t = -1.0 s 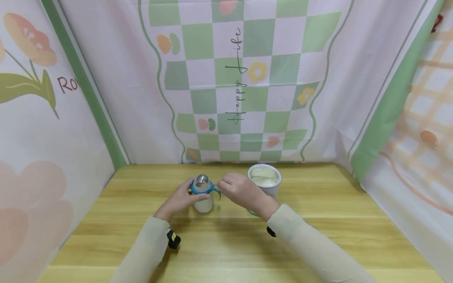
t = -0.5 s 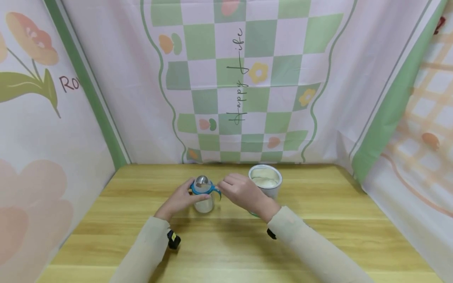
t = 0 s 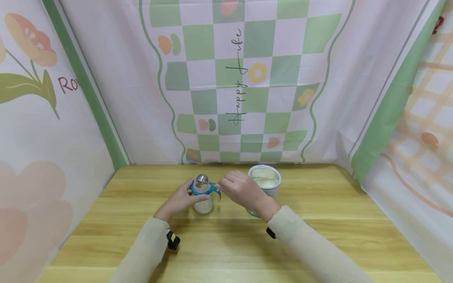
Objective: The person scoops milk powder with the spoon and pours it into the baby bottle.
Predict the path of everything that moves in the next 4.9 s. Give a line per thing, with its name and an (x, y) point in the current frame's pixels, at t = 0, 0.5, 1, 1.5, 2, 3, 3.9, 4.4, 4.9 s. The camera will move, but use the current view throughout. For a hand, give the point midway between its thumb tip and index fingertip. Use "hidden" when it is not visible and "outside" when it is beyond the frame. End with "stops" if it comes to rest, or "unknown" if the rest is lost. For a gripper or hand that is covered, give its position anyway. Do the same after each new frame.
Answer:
metal measuring spoon: (209, 182) (209, 180) (212, 175) (219, 171) (231, 170) (262, 168) (269, 175) (271, 178) (270, 179)
left hand: (216, 186) (215, 185) (215, 185) (218, 181) (222, 177) (247, 177) (262, 178) (268, 178) (271, 176)
right hand: (228, 186) (228, 182) (232, 175) (240, 171) (251, 169) (283, 165) (288, 173) (288, 175) (284, 174)

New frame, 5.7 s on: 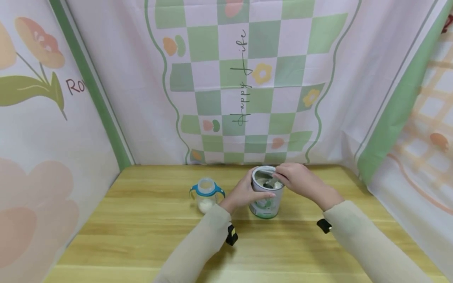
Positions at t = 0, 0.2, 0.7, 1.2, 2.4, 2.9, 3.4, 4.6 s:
right hand: (285, 177) (284, 179) (282, 183) (283, 183) (290, 176) (292, 176) (294, 174) (303, 176)

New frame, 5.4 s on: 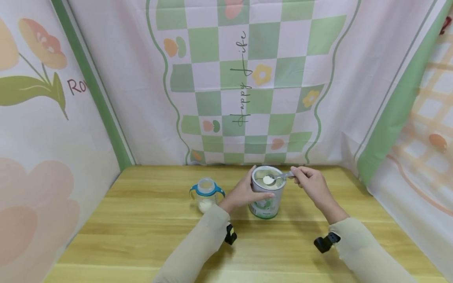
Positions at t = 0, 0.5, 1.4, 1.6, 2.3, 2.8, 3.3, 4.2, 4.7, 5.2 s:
metal measuring spoon: (277, 178) (278, 172) (262, 165) (256, 165) (233, 167) (222, 168) (214, 173) (211, 179) (211, 181) (210, 183)
left hand: (273, 177) (270, 176) (257, 168) (251, 167) (230, 168) (221, 172) (219, 183) stops
right hand: (301, 173) (301, 168) (287, 161) (281, 161) (257, 163) (244, 164) (233, 168) (224, 176) (223, 180) (223, 184)

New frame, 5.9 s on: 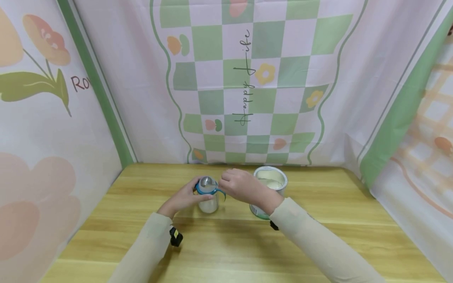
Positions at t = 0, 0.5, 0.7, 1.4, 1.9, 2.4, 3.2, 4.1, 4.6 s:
metal measuring spoon: (211, 184) (212, 184) (212, 184) (215, 180) (217, 177) (222, 174) (240, 172) (267, 169) (275, 170)
left hand: (220, 185) (220, 185) (220, 185) (219, 185) (219, 185) (219, 186) (221, 184) (238, 173) (257, 175)
right hand: (229, 188) (231, 188) (231, 187) (233, 183) (235, 179) (242, 173) (261, 170) (290, 167) (296, 168)

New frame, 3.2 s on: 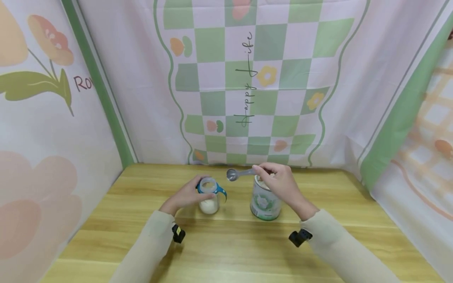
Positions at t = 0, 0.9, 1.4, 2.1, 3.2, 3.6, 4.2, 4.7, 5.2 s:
metal measuring spoon: (242, 173) (268, 170) (276, 171) (278, 178) (271, 180) (269, 180) (265, 182) stops
left hand: (222, 185) (239, 174) (258, 176) (271, 180) (278, 180) stops
right hand: (263, 171) (291, 168) (297, 169) (295, 176) (289, 178) (284, 179) (279, 181) stops

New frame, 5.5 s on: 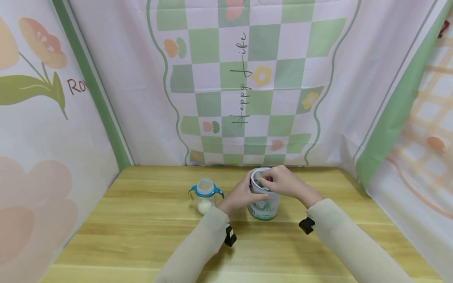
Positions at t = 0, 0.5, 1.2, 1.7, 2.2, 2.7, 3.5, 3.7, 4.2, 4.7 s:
metal measuring spoon: (260, 182) (264, 182) (269, 182) (272, 180) (273, 179) (273, 179) (275, 176) (276, 175) (274, 172) (263, 168)
left hand: (275, 180) (276, 181) (276, 181) (276, 181) (276, 181) (275, 181) (274, 180) (268, 178) (265, 176) (254, 168)
right hand: (275, 182) (278, 180) (287, 177) (291, 177) (293, 177) (294, 177) (296, 173) (297, 172) (297, 169) (286, 165)

